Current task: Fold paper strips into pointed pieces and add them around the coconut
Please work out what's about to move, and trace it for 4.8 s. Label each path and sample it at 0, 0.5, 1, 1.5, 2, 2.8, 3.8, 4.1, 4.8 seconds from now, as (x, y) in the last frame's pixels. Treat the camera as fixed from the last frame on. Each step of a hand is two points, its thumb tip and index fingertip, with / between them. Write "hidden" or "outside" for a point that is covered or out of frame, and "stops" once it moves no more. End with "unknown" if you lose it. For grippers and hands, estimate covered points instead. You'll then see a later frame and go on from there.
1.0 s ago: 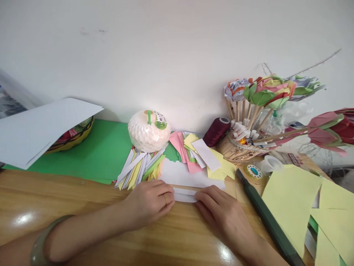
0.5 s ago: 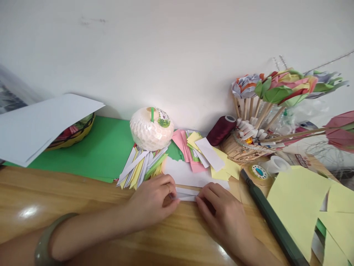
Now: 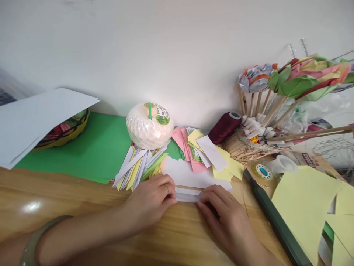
left hand: (172, 195)/(172, 201) (171, 191)/(171, 202) (170, 189)/(169, 194) (176, 204)/(187, 199) (185, 229)/(187, 204) (174, 218)/(181, 204) (167, 213)/(181, 203) (170, 218)/(178, 206) (162, 208)/(181, 201)
right hand: (202, 201)/(201, 208) (202, 197)/(201, 205) (201, 196)/(201, 206) (205, 198)/(204, 206) (207, 198)/(203, 202) (178, 257)/(187, 203) (192, 238)/(194, 202) (208, 202)/(205, 205) (203, 197)/(204, 205)

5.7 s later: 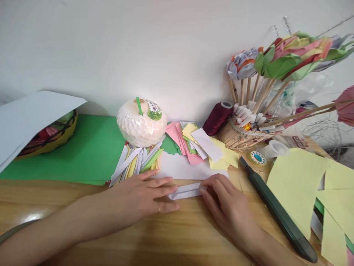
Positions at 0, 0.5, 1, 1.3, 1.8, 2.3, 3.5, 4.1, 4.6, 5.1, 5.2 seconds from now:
white folded paper strip: (185, 191) (178, 192) (179, 192) (184, 193) (190, 196) (192, 195) (189, 195) stops
left hand: (158, 210)/(177, 206) (158, 209)/(175, 216) (158, 206)/(179, 200) (162, 210)/(175, 201) (179, 209)/(184, 204) (177, 215)/(187, 205) (170, 211)/(183, 207) (169, 210)/(183, 209) (170, 212)/(182, 207) (167, 210)/(178, 209) (167, 210)/(176, 210)
right hand: (204, 190)/(201, 192) (189, 208)/(175, 193) (183, 228)/(175, 195) (205, 202)/(194, 197) (206, 191)/(202, 197) (207, 190)/(204, 196) (198, 217)/(184, 210) (198, 216)/(183, 205) (207, 211)/(191, 208) (213, 203)/(202, 201) (214, 201)/(202, 203)

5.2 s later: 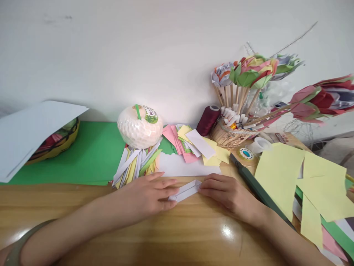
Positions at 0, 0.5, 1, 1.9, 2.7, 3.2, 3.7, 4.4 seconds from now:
white folded paper strip: (185, 191) (182, 197) (182, 194) (180, 199) (180, 198) (186, 195) (183, 189) (119, 166)
left hand: (166, 205)/(175, 204) (172, 199)/(176, 203) (172, 193)/(173, 200) (174, 196)/(174, 198) (181, 202)/(186, 202) (172, 192)/(177, 200) (153, 184)/(160, 195) (114, 173)/(110, 181)
right hand: (207, 192)/(197, 195) (196, 199)/(187, 195) (194, 190)/(193, 196) (190, 199)/(184, 201) (195, 201)/(183, 204) (205, 192)/(201, 199) (211, 185)/(204, 192) (216, 161)/(212, 153)

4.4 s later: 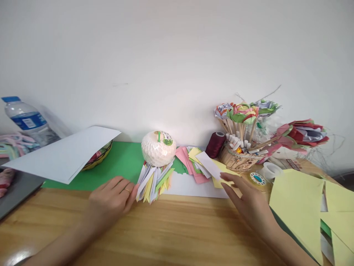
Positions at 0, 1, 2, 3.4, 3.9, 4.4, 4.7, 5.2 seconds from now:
white paper rectangle: (211, 166) (199, 202) (201, 216) (198, 216) (200, 215) (197, 216) stops
left hand: (138, 184)/(133, 192) (189, 208)/(193, 203) (183, 211)/(190, 216) (184, 214)/(186, 217) (193, 222)/(198, 218) (179, 233)/(184, 222) (175, 236)/(182, 223) (175, 239)/(181, 224)
right hand: (224, 183)/(221, 175) (217, 210)/(206, 204) (216, 215)/(213, 213) (213, 209)/(219, 220) unknown

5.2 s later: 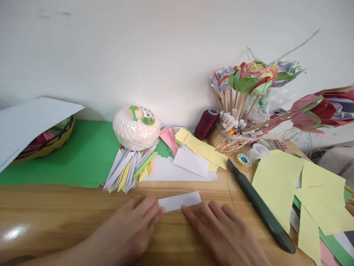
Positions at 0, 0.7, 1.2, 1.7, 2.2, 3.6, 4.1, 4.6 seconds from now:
white paper rectangle: (179, 201) (180, 201) (179, 184) (179, 192) (184, 194) (186, 194) (186, 194) (189, 198)
left hand: (156, 224)/(163, 208) (149, 212)/(159, 210) (160, 211)/(177, 193) (167, 205)/(178, 197) (171, 205)/(178, 200) (169, 212)/(171, 214) (169, 214)/(173, 212) (169, 212)/(169, 211)
right hand: (202, 221)/(185, 207) (203, 206)/(197, 196) (201, 206)/(190, 199) (189, 219)/(178, 214) (183, 216)/(177, 219) (184, 205)/(183, 215) (185, 205)/(183, 216) (189, 216)/(180, 217)

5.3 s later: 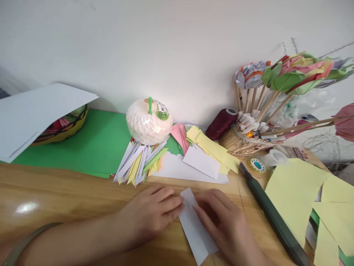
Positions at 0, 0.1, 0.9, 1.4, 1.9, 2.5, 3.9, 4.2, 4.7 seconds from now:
white paper rectangle: (196, 227) (198, 228) (198, 231) (197, 232) (198, 232) (198, 232) (194, 191) stops
right hand: (198, 207)/(193, 207) (198, 201)/(195, 202) (198, 201)/(188, 200) (198, 212)/(186, 203) (200, 209)/(189, 204) (218, 216)/(207, 225) (196, 202)/(196, 211) (195, 199)/(196, 209) (194, 199)/(198, 208)

